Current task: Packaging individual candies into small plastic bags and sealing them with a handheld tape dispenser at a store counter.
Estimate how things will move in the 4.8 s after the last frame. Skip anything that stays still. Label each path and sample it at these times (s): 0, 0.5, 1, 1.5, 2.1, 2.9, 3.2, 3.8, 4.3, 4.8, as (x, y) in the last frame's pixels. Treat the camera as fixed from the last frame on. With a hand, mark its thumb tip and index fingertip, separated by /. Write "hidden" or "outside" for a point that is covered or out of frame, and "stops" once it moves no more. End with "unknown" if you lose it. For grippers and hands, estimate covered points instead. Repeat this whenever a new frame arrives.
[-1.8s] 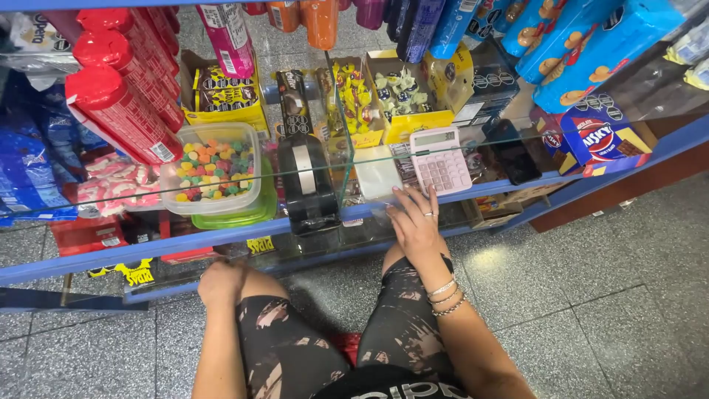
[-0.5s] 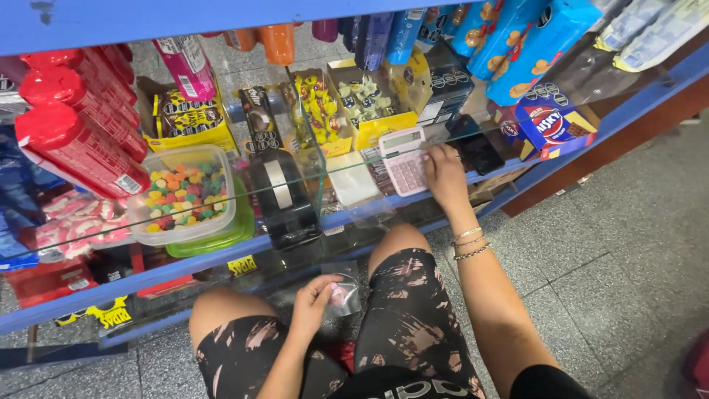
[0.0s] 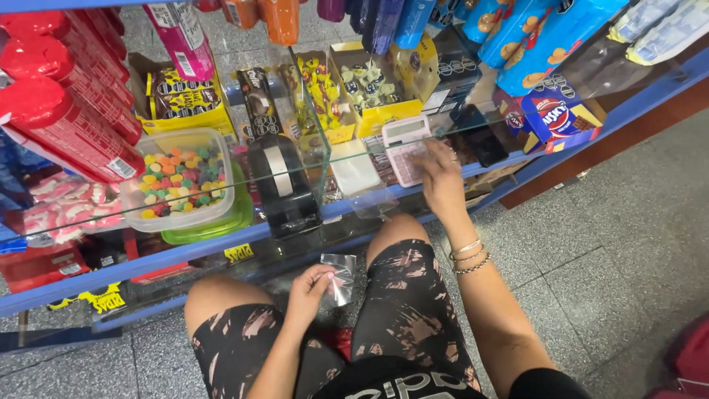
small clear plastic bag: hidden hidden hidden hidden hidden hidden hidden (364, 272) (347, 171) hidden
right hand: (430, 167)/(413, 162) (423, 178)/(411, 181) (444, 160)/(429, 149) (430, 171)/(412, 168) (430, 174)/(410, 163) (443, 200)/(432, 184) (354, 279)/(351, 262) (372, 266)/(369, 259) (347, 158)/(344, 146) (352, 271)/(350, 251)

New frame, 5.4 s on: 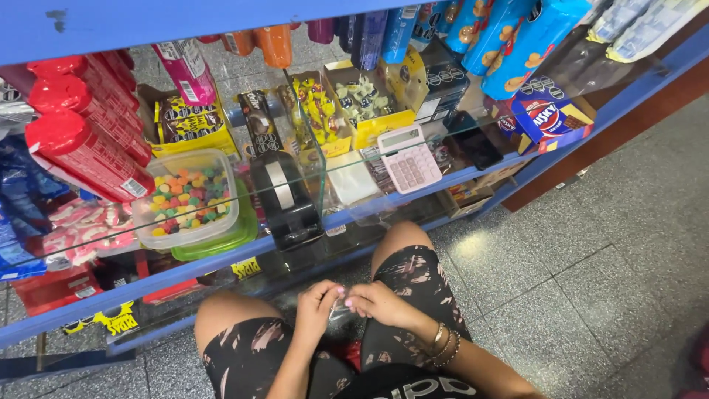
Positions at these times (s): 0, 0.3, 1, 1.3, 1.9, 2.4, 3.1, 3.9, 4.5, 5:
small clear plastic bag: (342, 306) (354, 292) (352, 295) (353, 292) (352, 293) (352, 294) (352, 294) (352, 287) (347, 271) (340, 287)
left hand: (339, 288)/(343, 295) (337, 287)/(344, 285) (341, 288)/(346, 290) (340, 289)/(344, 288) (338, 288)/(343, 287) (338, 288)/(343, 287) (340, 289)/(344, 289) (354, 287)/(352, 280) (343, 281)/(338, 263) (320, 284)/(331, 281)
right hand: (346, 300)/(351, 310) (366, 267)/(362, 271) (422, 156)/(420, 147) (428, 175)/(421, 170) (434, 170)/(426, 159) (415, 183)/(405, 180) (446, 186)/(437, 171) (350, 276)/(349, 270) (361, 268)/(359, 262) (340, 277)/(335, 276)

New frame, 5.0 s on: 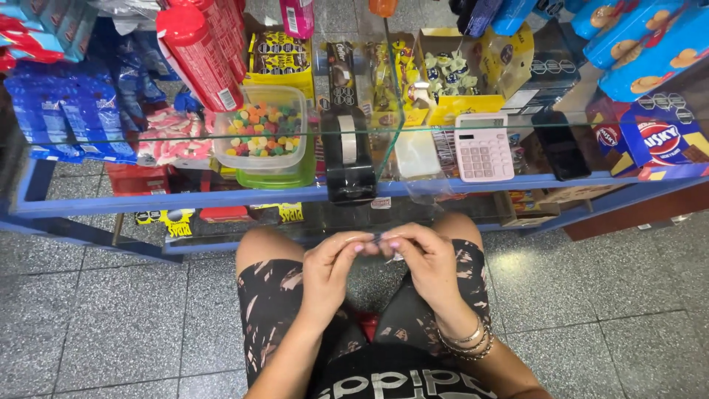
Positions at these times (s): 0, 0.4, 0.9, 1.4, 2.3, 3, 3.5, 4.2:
small clear plastic bag: (381, 248) (359, 236) (369, 226) (349, 223) (372, 215) (376, 210) (382, 200) (372, 212)
left hand: (363, 239)/(374, 240) (342, 212)/(345, 231) (363, 205)/(363, 217) (333, 200)/(330, 229) (364, 205)/(366, 204) (365, 199)/(368, 200) (379, 217)/(377, 202) (356, 200)/(364, 202)
right hand: (383, 239)/(378, 237) (364, 209)/(365, 215) (393, 209)/(386, 205) (365, 200)/(367, 211) (391, 191)/(389, 201) (390, 201)/(385, 199) (387, 205)/(391, 209) (394, 196)/(390, 193)

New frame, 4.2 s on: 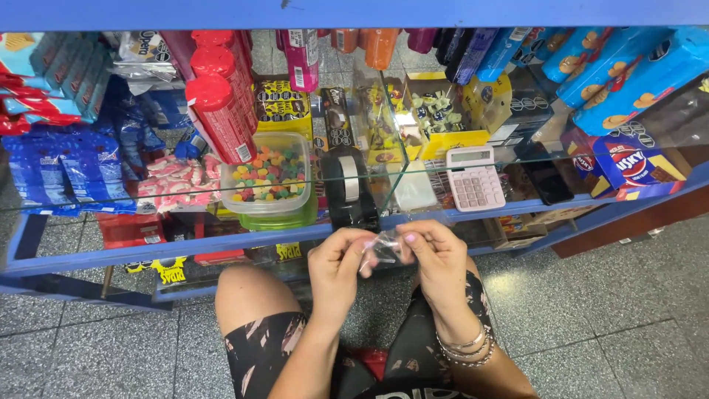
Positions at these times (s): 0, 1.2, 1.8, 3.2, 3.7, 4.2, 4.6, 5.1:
small clear plastic bag: (385, 248) (389, 243) (393, 249) (383, 245) (391, 252) (385, 263) (398, 284) (389, 287)
left hand: (371, 237)/(378, 239) (372, 235)/(374, 234) (376, 240)/(381, 246) (389, 247)/(382, 245) (383, 240)/(386, 245) (381, 245)/(381, 260) (379, 255)/(397, 262) (394, 264)/(396, 238)
right hand: (404, 231)/(400, 228) (404, 229)/(402, 223) (420, 223)/(411, 241) (386, 236)/(385, 234) (399, 234)/(400, 232) (392, 257)/(388, 256) (399, 272)/(399, 274) (396, 258)/(392, 255)

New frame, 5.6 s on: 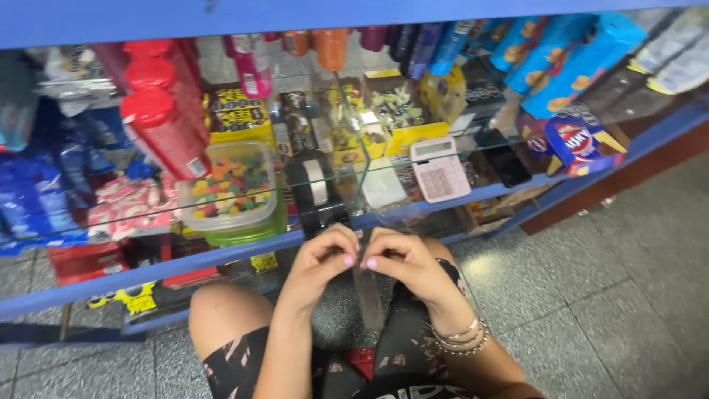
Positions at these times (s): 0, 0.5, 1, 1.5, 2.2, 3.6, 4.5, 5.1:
small clear plastic bag: (367, 290) (376, 281) (383, 318) (379, 327) (356, 330) (245, 256) stops
green gummy candy: hidden hidden hidden hidden hidden hidden (229, 238) (247, 251)
left hand: (359, 257)/(356, 259) (370, 291)/(366, 291) (370, 328)/(377, 328) (368, 331)/(373, 336) (375, 320)/(354, 326) (265, 262)/(257, 231) (270, 258)/(257, 219) (267, 260)/(258, 238)
right hand: (362, 261)/(364, 268) (380, 251)/(377, 260) (391, 295)/(384, 319) (380, 277)/(384, 308) (381, 329)/(371, 342) (243, 180)/(234, 171) (235, 239)/(221, 234) (252, 180)/(240, 179)

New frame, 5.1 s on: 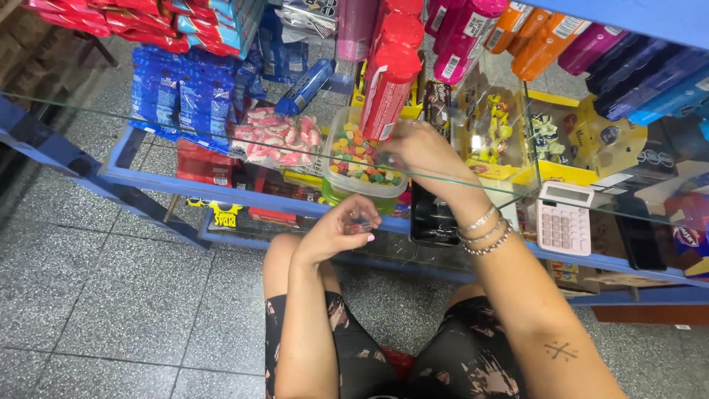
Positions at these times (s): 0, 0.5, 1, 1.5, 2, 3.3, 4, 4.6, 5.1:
green gummy candy: (361, 222) (362, 222) hidden hidden hidden (354, 235) (354, 231) (350, 230) hidden
yellow gummy candy: hidden hidden hidden (355, 201) (347, 229) (356, 226) stops
left hand: (375, 237)/(376, 215) (376, 238)/(378, 214) (364, 242)/(373, 209) (369, 244)/(375, 216) stops
right hand: (386, 157)/(376, 152) (386, 168)/(376, 158) (383, 170)/(382, 159) (354, 198)/(350, 194) (366, 237)/(359, 224) (357, 167)/(357, 154) (392, 147)/(393, 147) (398, 152)/(396, 163) (352, 210)/(345, 205)

